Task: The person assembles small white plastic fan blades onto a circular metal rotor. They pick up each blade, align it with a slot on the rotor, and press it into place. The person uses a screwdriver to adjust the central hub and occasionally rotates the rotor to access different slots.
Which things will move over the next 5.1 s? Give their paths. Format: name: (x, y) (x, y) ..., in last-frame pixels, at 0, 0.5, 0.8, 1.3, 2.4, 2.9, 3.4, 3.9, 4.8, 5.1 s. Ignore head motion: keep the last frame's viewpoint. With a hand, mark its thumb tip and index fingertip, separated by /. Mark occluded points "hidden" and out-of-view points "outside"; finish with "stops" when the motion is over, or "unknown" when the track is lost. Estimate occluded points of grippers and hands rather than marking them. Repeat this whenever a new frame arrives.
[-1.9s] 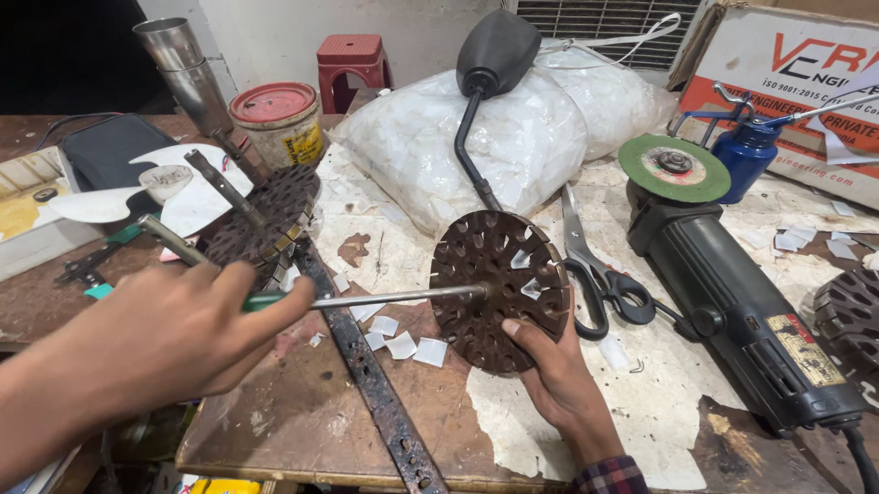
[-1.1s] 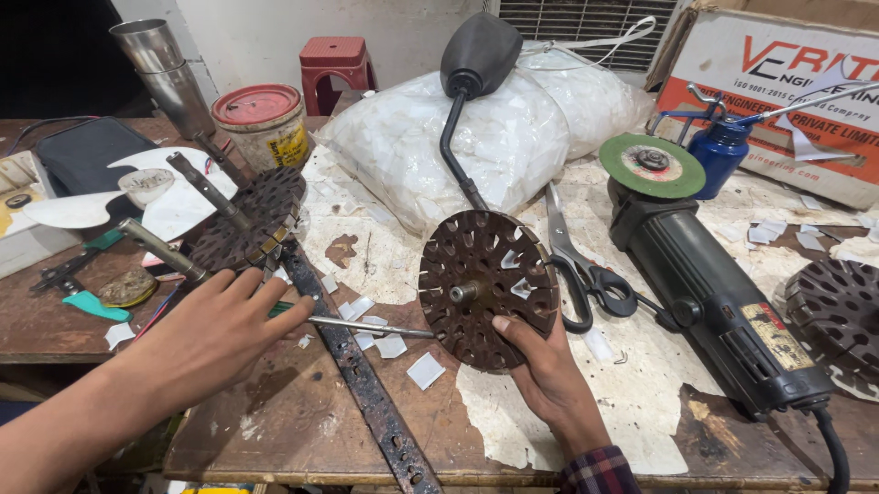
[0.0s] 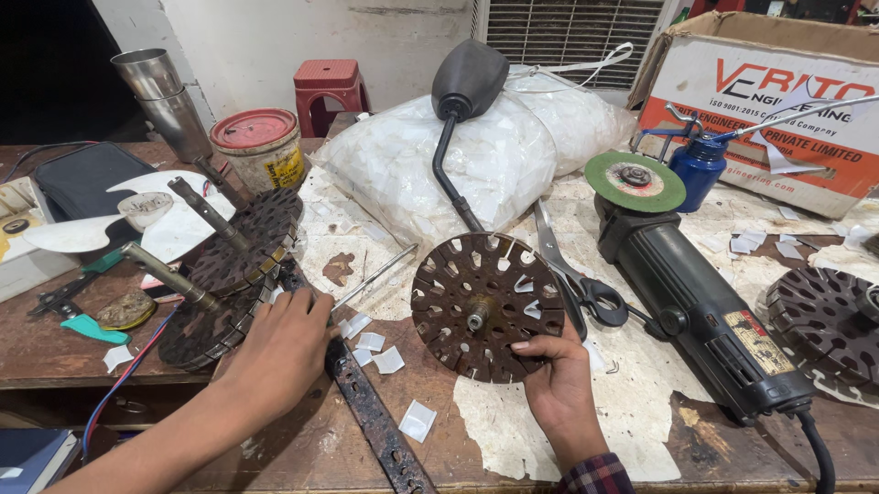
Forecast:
slotted rusty metal rotor with shaft: (486, 307) (494, 307) (494, 310) (490, 311) (451, 394) (450, 414) (453, 411) stops
small white plastic piece: (523, 284) (528, 283) (526, 286) (519, 284) (473, 403) (472, 435) (479, 431) (485, 431) stops
left hand: (331, 333)/(326, 312) (508, 295)/(490, 223) (525, 302)/(513, 234) (508, 288)/(505, 235) (421, 422)/(421, 374) (432, 456)/(422, 406) (450, 469)/(433, 420) (442, 470)/(435, 415) (449, 471)/(441, 428) (448, 463)/(436, 428)
right hand: (523, 346)/(532, 298) (529, 346)/(537, 296) (525, 349)/(530, 295) (522, 351)/(529, 297) (486, 431)/(460, 388) (491, 459)/(455, 418) (515, 454)/(465, 413) (552, 462)/(470, 411) (542, 453)/(474, 411) (543, 456)/(472, 410)

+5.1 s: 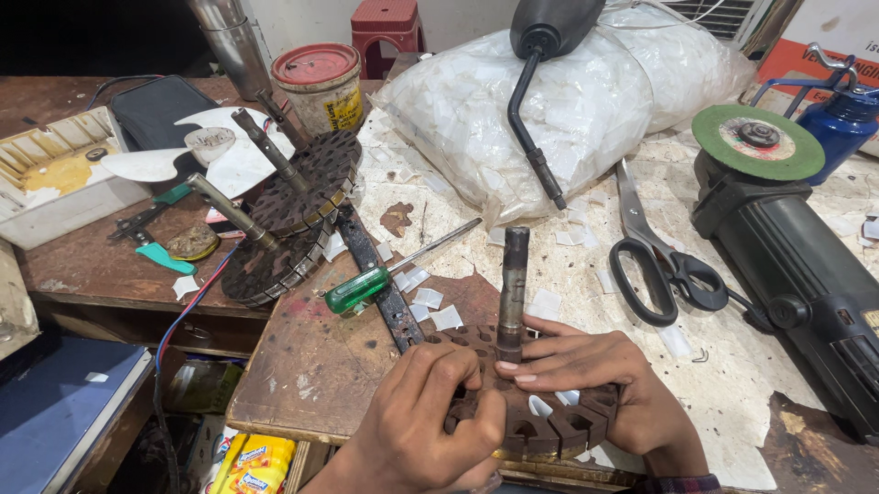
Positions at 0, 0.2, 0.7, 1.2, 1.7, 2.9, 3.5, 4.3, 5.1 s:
slotted rusty metal rotor with shaft: (508, 383) (507, 383) (511, 383) (511, 382) (514, 378) (520, 374) (522, 369) (524, 362) (540, 334)
small white plastic piece: (538, 406) (536, 408) (542, 406) (544, 403) (548, 400) (555, 397) (563, 384) (564, 374) hidden
left hand: (496, 432)/(488, 396) (485, 416)/(487, 390) (494, 437)/(487, 398) (494, 438)/(491, 403) (497, 430)/(498, 400) (507, 437)/(503, 388) (551, 442)/(511, 381) (549, 424)/(507, 358) (499, 360)/(545, 329)
right hand: (595, 437)/(522, 380) (598, 444)/(521, 382) (597, 440)/(527, 380) (606, 436)/(531, 380) (614, 428)/(536, 375) (628, 434)/(543, 371) (602, 403)/(548, 358) (618, 400)/(548, 350) (587, 375)/(560, 320)

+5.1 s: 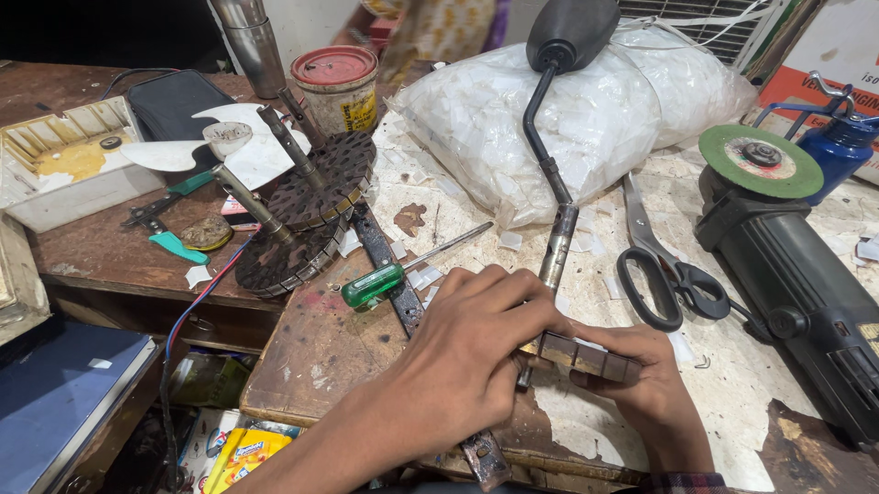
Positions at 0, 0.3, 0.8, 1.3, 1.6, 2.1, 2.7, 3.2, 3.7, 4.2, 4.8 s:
slotted rusty metal rotor with shaft: (543, 340) (542, 337) (544, 335) (545, 326) (556, 310) (572, 290) (573, 292) (578, 290) (586, 290) (573, 297) (581, 297)
left hand: (504, 362)/(551, 333) (517, 358)/(559, 321) (515, 355)/(565, 322) (503, 343)/(566, 318) (551, 333)/(582, 296) (586, 318)/(580, 260) (589, 319)/(587, 254) (591, 319)/(591, 248) (601, 320)/(605, 242) (578, 303)/(582, 241) (587, 306)/(583, 240)
right hand: (586, 383)/(560, 329) (592, 374)/(570, 325) (588, 383)/(574, 338) (595, 391)/(572, 341) (591, 365)/(578, 321) (596, 349)/(591, 293) (598, 350)/(588, 288) (603, 352)/(593, 280) (601, 346)/(594, 284) (597, 355)/(589, 289) (599, 355)/(592, 291)

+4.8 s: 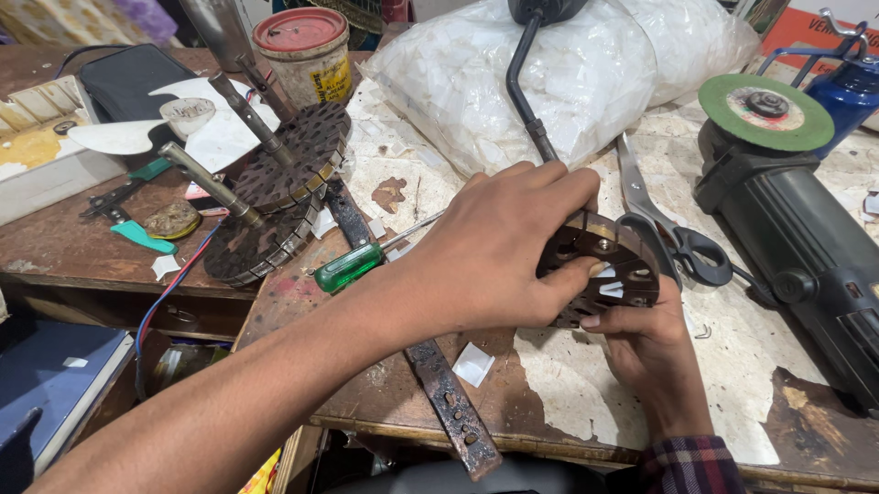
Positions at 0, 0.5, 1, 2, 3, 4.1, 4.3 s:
slotted rusty metal rotor with shaft: (575, 268) (571, 266) (574, 263) (570, 269) (563, 269) (529, 297) (531, 289)
small white plastic piece: (603, 270) (599, 270) (606, 272) (597, 270) hidden (570, 309) (575, 308)
left hand: (582, 276)/(576, 207) (578, 273)/(576, 200) (587, 276)/(574, 211) (583, 293)/(572, 206) (579, 284)/(561, 216) (552, 345)/(564, 322) (549, 338)/(558, 321)
right hand: (596, 326)/(588, 260) (594, 328)/(583, 265) (595, 326)/(584, 259) (595, 323)/(582, 266) (598, 327)/(583, 261) (557, 314)/(564, 263) (548, 313)/(549, 266)

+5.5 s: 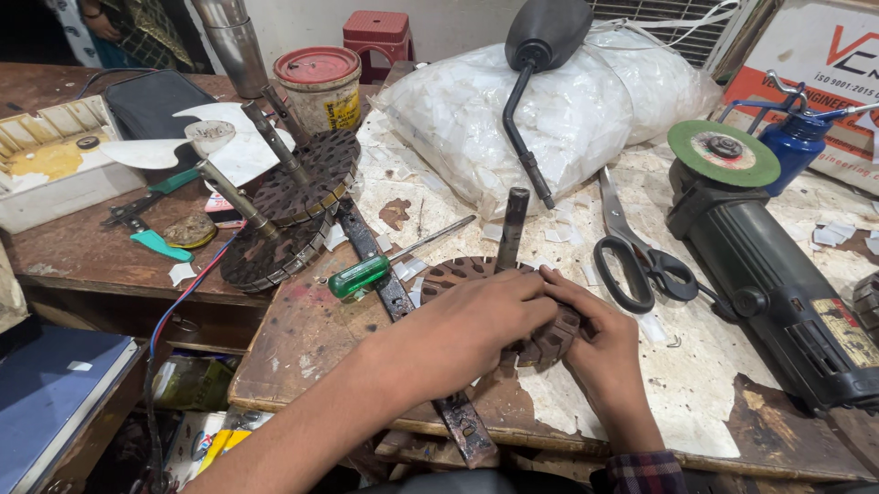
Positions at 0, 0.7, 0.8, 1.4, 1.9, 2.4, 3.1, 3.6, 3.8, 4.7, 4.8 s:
small white plastic piece: hidden (513, 324) (510, 294) (373, 300) (261, 304) hidden hidden hidden hidden hidden hidden
left hand: (510, 347)/(533, 325) (481, 317)/(510, 307) (486, 293)/(510, 282) (376, 278)/(371, 260) (344, 258)/(343, 231) (489, 187)/(485, 186) (502, 202)/(489, 196) (499, 193)/(492, 187) (484, 202)/(496, 181) (504, 189)/(511, 179) (504, 203)/(520, 187)
right hand: (545, 327)/(543, 285) (544, 321)/(538, 276) (545, 320)/(539, 276) (580, 313)/(546, 280) (583, 313)/(550, 291) (587, 316)/(556, 293) (588, 327)/(561, 309) (589, 326)/(560, 309) (588, 326)/(560, 308) (583, 327)/(555, 310) (581, 325)/(553, 305)

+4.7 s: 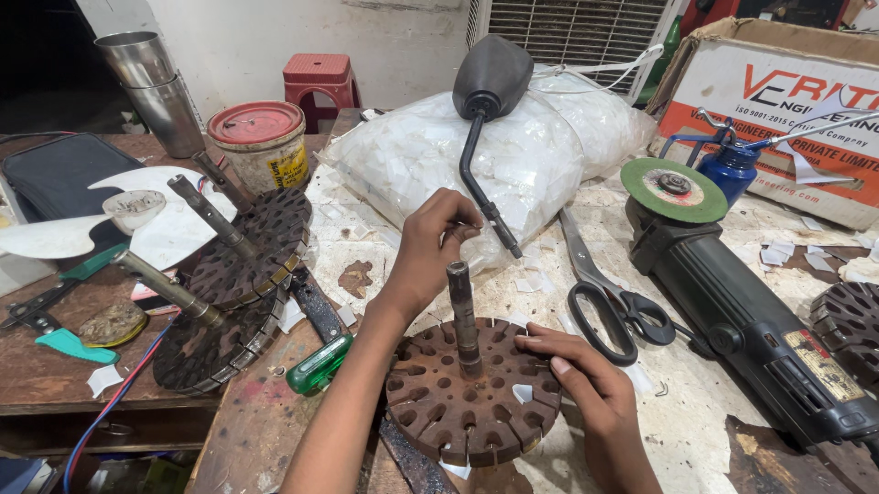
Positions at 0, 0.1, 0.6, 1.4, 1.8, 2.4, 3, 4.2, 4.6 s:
small white plastic piece: (483, 228) (496, 229) (549, 300) (551, 292) (537, 277) (550, 275) (550, 265) (558, 252) (561, 261)
left hand: (465, 230)/(472, 220) (467, 244)/(481, 228) (538, 297)/(537, 288) (540, 289)/(534, 278) (531, 272)/(535, 263) (544, 267)/(543, 258) (540, 252)/(535, 245) (541, 255)/(532, 247) (540, 260)/(533, 253)
right hand: (560, 363)/(530, 347) (558, 361)/(528, 343) (561, 336)/(571, 304) (552, 312)/(561, 305) (538, 294)/(536, 285) (550, 285)/(544, 279) (550, 283)/(554, 277) (569, 268)/(572, 256) (566, 268)/(575, 256)

